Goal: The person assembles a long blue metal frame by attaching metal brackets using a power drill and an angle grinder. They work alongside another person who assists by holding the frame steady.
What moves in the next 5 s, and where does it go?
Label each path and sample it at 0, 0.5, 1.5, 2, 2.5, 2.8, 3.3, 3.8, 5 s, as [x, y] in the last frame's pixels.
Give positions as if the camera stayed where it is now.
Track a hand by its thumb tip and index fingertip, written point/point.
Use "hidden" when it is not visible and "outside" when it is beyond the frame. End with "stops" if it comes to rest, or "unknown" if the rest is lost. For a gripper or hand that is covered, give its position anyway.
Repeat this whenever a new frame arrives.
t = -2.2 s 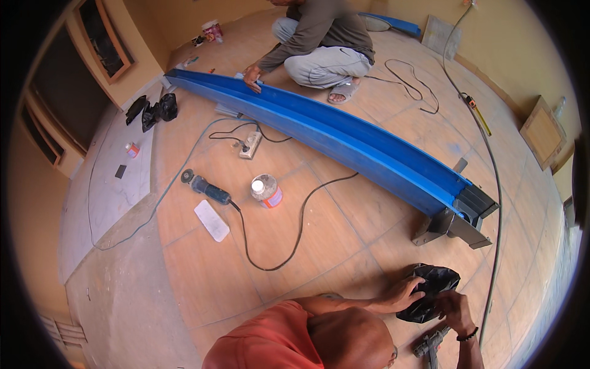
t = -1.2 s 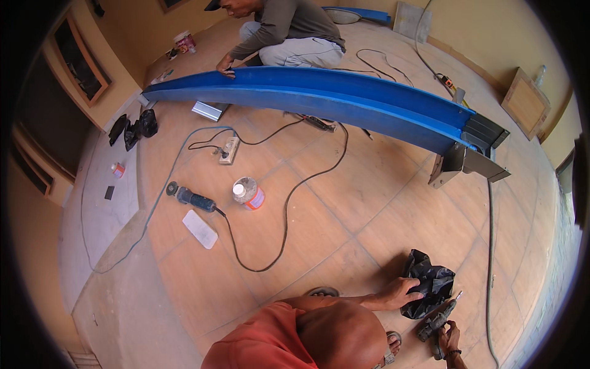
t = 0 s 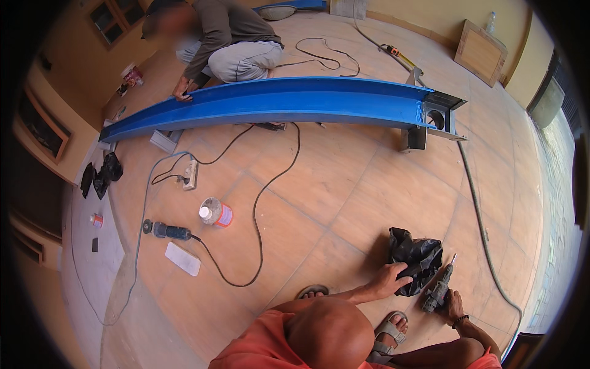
black plastic bag of screws: [417, 261] [414, 257] [374, 241] [367, 249] [370, 259] [399, 271] outside [123, 321] [120, 357]
grey cordless drill: [438, 292] [440, 288] [448, 269] [458, 270] [447, 340] outside hidden hidden hidden
left hand: [411, 279]/[406, 269] [405, 263]/[400, 253] [382, 268]/[379, 256] [351, 273]/[349, 256] [349, 229]/[344, 222] [362, 265]/[353, 255] [126, 348]/[128, 331] [94, 319]/[99, 318] [107, 362]/[117, 368]
right hand: [434, 310]/[446, 297] [436, 304]/[446, 292] [444, 281]/[448, 272] [433, 290]/[439, 279] [415, 352]/[419, 348] outside unknown

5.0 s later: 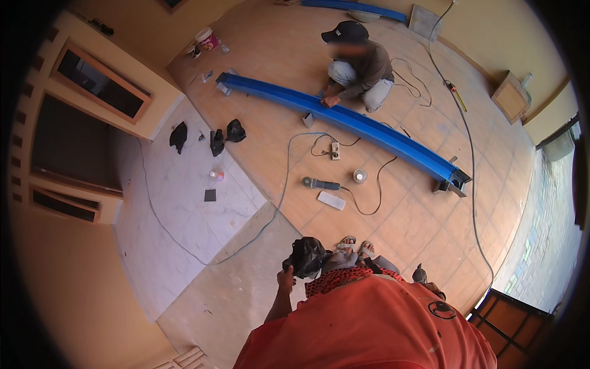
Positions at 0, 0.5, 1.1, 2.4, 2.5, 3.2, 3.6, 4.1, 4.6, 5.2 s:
black plastic bag of screws: [306, 256] [286, 253] [265, 252] [213, 184] [211, 176] [226, 107] [225, 107] [215, 113] stops
grey cordless drill: [419, 275] [424, 259] [385, 220] [307, 149] [305, 147] [264, 171] [237, 175] [243, 163] [246, 158] [240, 161]
left hand: [291, 265]/[292, 270] [281, 261]/[285, 265] [251, 254]/[258, 258] [206, 187]/[210, 193] [204, 182]/[208, 187] [213, 112]/[213, 112] [213, 110]/[212, 109] [205, 116]/[204, 116] [208, 116]/[206, 116] [208, 111]/[206, 111]
right hand: [419, 282]/[421, 284] [421, 261]/[424, 261] [383, 234]/[390, 235] [303, 158]/[314, 163] [301, 155]/[312, 160] [250, 174]/[259, 186] [224, 176]/[229, 188] [231, 166]/[236, 175] [234, 160]/[239, 170] [227, 163]/[233, 173]

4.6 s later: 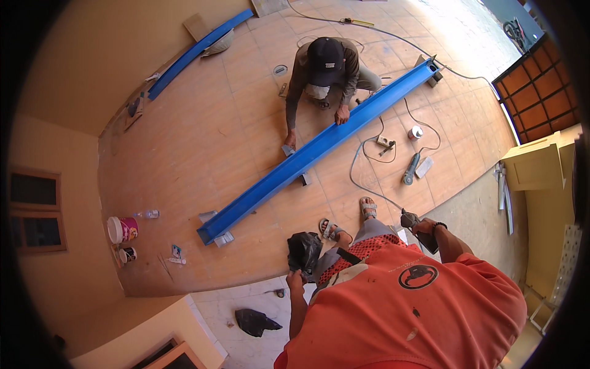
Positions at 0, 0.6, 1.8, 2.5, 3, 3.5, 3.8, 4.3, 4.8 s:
grey cordless drill: [409, 220] [405, 231] [402, 224] [403, 221] [402, 219] [400, 226] [400, 227] [408, 227] [420, 214]
left hand: [299, 269]/[299, 271] [291, 267]/[290, 271] [301, 273]/[301, 274] [301, 272]/[300, 274] [303, 272]/[303, 273] [301, 271]/[301, 274] [299, 272]/[299, 274] [303, 269]/[303, 274] [288, 279]/[289, 281]
right hand: [414, 234]/[418, 233] [408, 245]/[413, 243] [408, 238]/[412, 236] [410, 235]/[412, 234] [409, 234]/[410, 232] [406, 240]/[410, 238] [405, 241]/[409, 238] [413, 240]/[417, 239] [427, 224]/[431, 223]

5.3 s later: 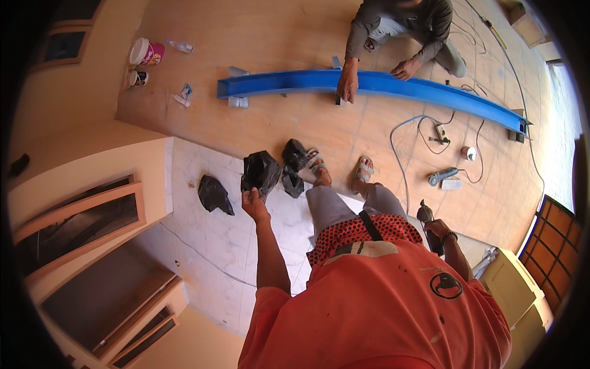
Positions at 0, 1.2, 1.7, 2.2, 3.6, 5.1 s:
black plastic bag of screws: [261, 173] [321, 135] [309, 139] stops
grey cordless drill: [425, 215] [361, 153] [350, 139] [346, 139] [344, 137] [338, 135]
small metal screw: hidden hidden [272, 125] [272, 125] [272, 125] [310, 116]
left hand: [254, 188]/[254, 190] [308, 137]/[307, 137] [290, 133]/[286, 128] [292, 135]/[291, 132] [265, 128]/[262, 126] [309, 115]/[309, 113]
right hand: [424, 230]/[426, 231] [362, 162]/[368, 154] [354, 146]/[356, 140] [350, 146]/[353, 139] [330, 143]/[329, 144] [332, 145]/[339, 133]

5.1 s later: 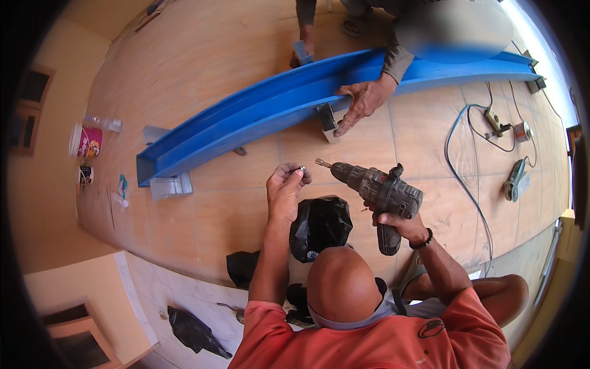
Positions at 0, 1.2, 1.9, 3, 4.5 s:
grey cordless drill: [383, 191] [394, 193] [393, 193] [394, 186] [392, 177]
small metal screw: [301, 169] [309, 178] [308, 176] [314, 153] [344, 125]
left hand: [299, 170]/[297, 166] [309, 175]/[311, 173] [308, 173]/[311, 170] [315, 159]/[320, 151] [325, 111]/[320, 98]
right hand: [378, 220]/[378, 185] [398, 220]/[384, 196] [399, 220]/[383, 196] [401, 211]/[378, 196] [380, 204]/[395, 179]

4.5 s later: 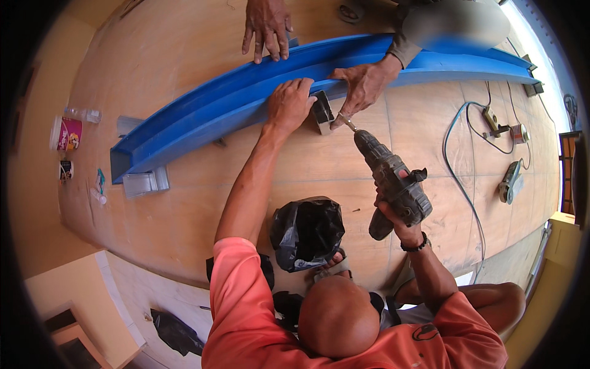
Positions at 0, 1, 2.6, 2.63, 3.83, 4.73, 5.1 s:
grey cordless drill: [392, 177] [350, 155] [348, 157] [347, 157] [350, 154] [366, 151] [419, 181]
left hand: [315, 99]/[310, 84] [316, 97]/[308, 87] [315, 99]/[311, 88] [315, 99]/[311, 88] [315, 94]/[310, 86] [316, 97]/[310, 82] [292, 122]/[284, 98]
right hand: [376, 207]/[393, 179] [367, 166]/[370, 148] [367, 164]/[363, 148] [367, 164]/[364, 148] [371, 160]/[344, 126] [382, 164]/[362, 118] [420, 203]/[423, 154]

